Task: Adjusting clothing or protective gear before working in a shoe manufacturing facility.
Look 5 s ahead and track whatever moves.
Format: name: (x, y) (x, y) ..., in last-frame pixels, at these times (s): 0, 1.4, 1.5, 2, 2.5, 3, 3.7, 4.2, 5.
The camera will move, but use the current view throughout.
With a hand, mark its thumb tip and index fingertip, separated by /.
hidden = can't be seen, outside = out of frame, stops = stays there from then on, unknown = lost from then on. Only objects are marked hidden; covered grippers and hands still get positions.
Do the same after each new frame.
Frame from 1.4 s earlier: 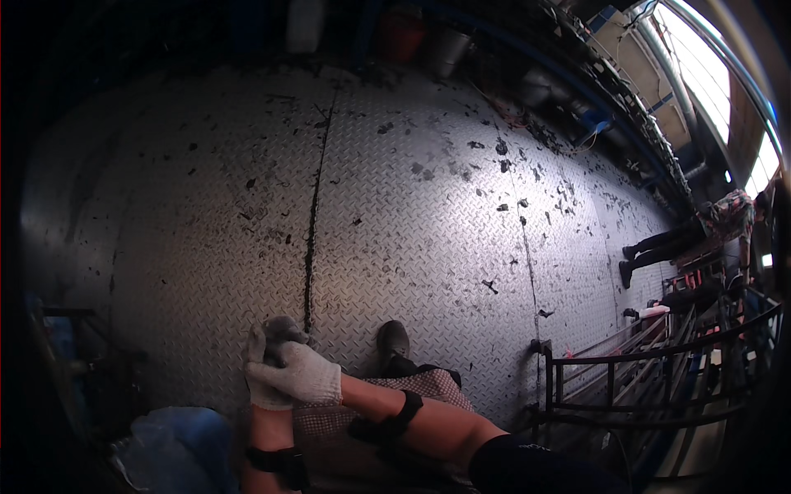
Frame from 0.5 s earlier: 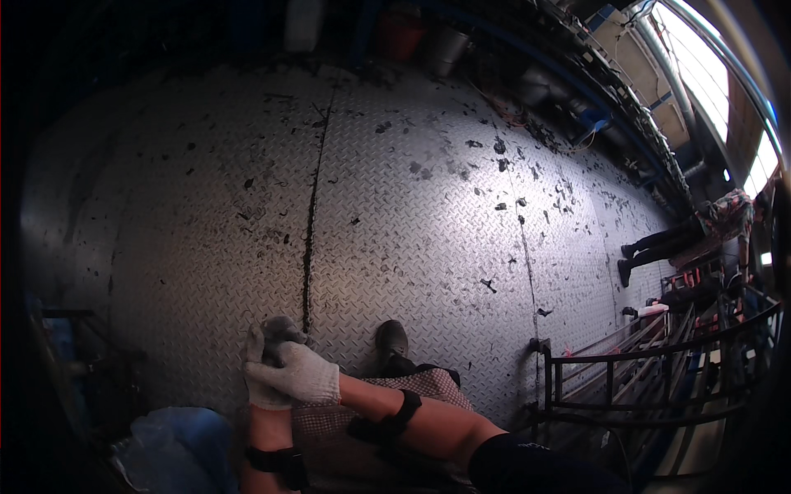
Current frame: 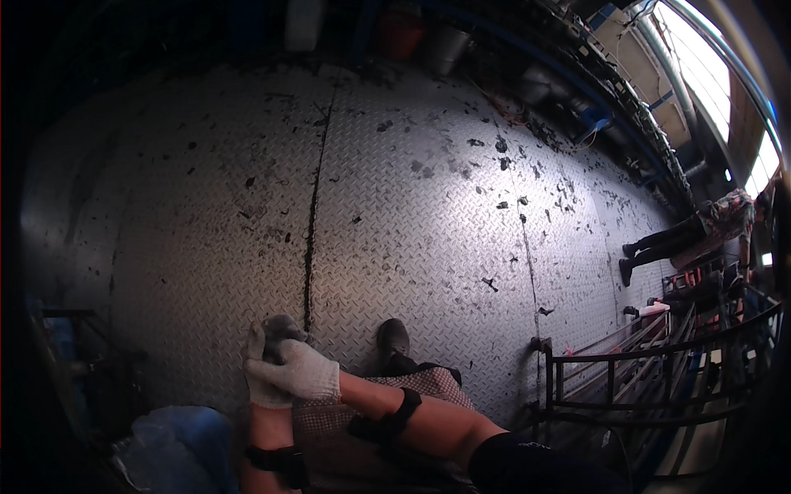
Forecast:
left hand: (252, 324)/(285, 317) (278, 318)/(309, 316) (277, 319)/(308, 318) (311, 295)/(329, 295) (296, 327)/(311, 331) (282, 435)/(275, 426) (286, 431)/(263, 414) (299, 421)/(276, 404) (288, 423)/(269, 413)
right hand: (252, 367)/(258, 357) (281, 345)/(283, 356) (281, 346)/(282, 357) (304, 315)/(298, 326) (361, 369)/(358, 342) (416, 364)/(425, 356) (370, 346)/(379, 337) (398, 356)/(406, 347) (383, 357)/(398, 349)

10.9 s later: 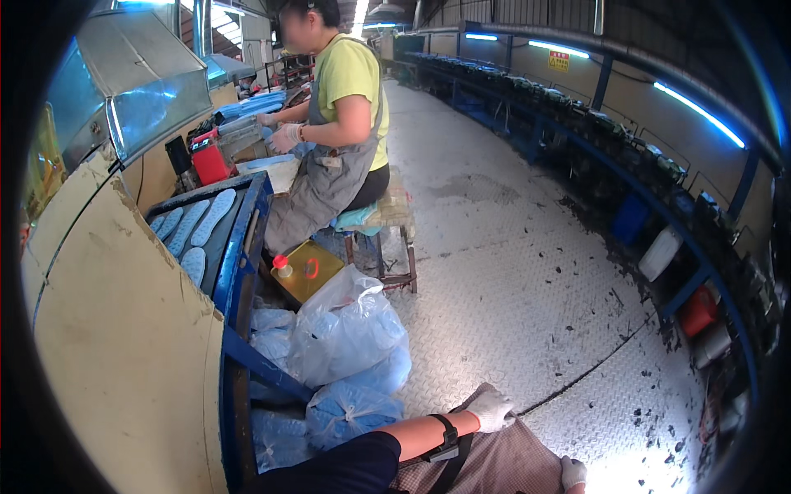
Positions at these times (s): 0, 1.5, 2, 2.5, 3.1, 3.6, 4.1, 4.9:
left hand: (511, 420)/(509, 407) (512, 419)/(509, 405) (513, 418)/(509, 406) (515, 191)/(538, 175) (457, 367)/(458, 360) (416, 201)/(418, 184) (521, 368)/(519, 363) (513, 415)/(505, 408)

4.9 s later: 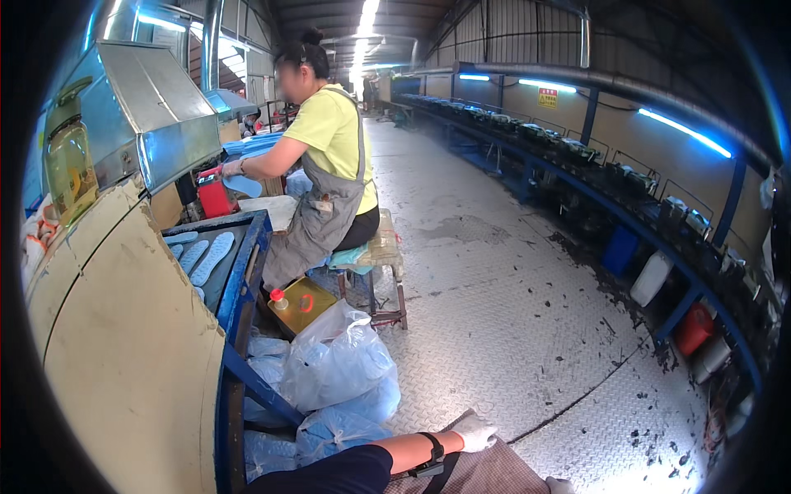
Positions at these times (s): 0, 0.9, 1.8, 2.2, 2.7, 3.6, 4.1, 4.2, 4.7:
right hand: (538, 474)/(536, 480) (539, 477)/(539, 483) (533, 480)/(534, 485) (533, 480)/(534, 485) (535, 480)/(537, 484) (543, 464)/(548, 469) stops

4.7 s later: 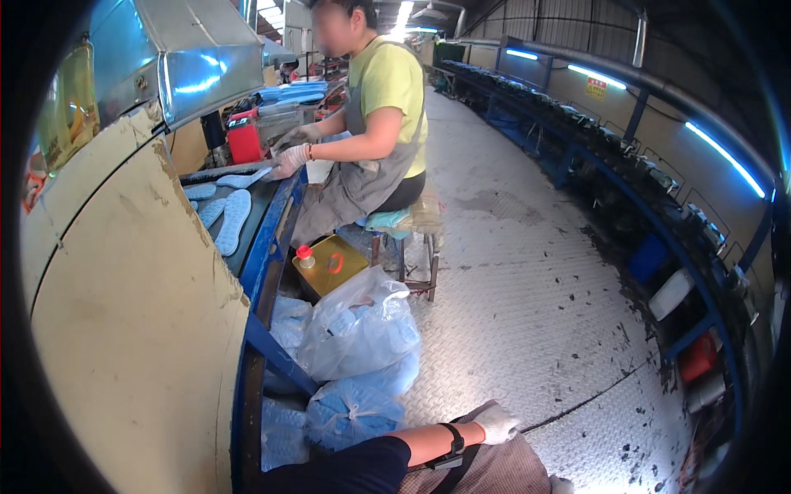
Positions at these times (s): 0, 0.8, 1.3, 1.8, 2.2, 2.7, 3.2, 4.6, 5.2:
right hand: (548, 460)/(551, 465) (548, 476)/(545, 482) (547, 480)/(542, 486) (547, 476)/(543, 482) (549, 482)/(547, 488) stops

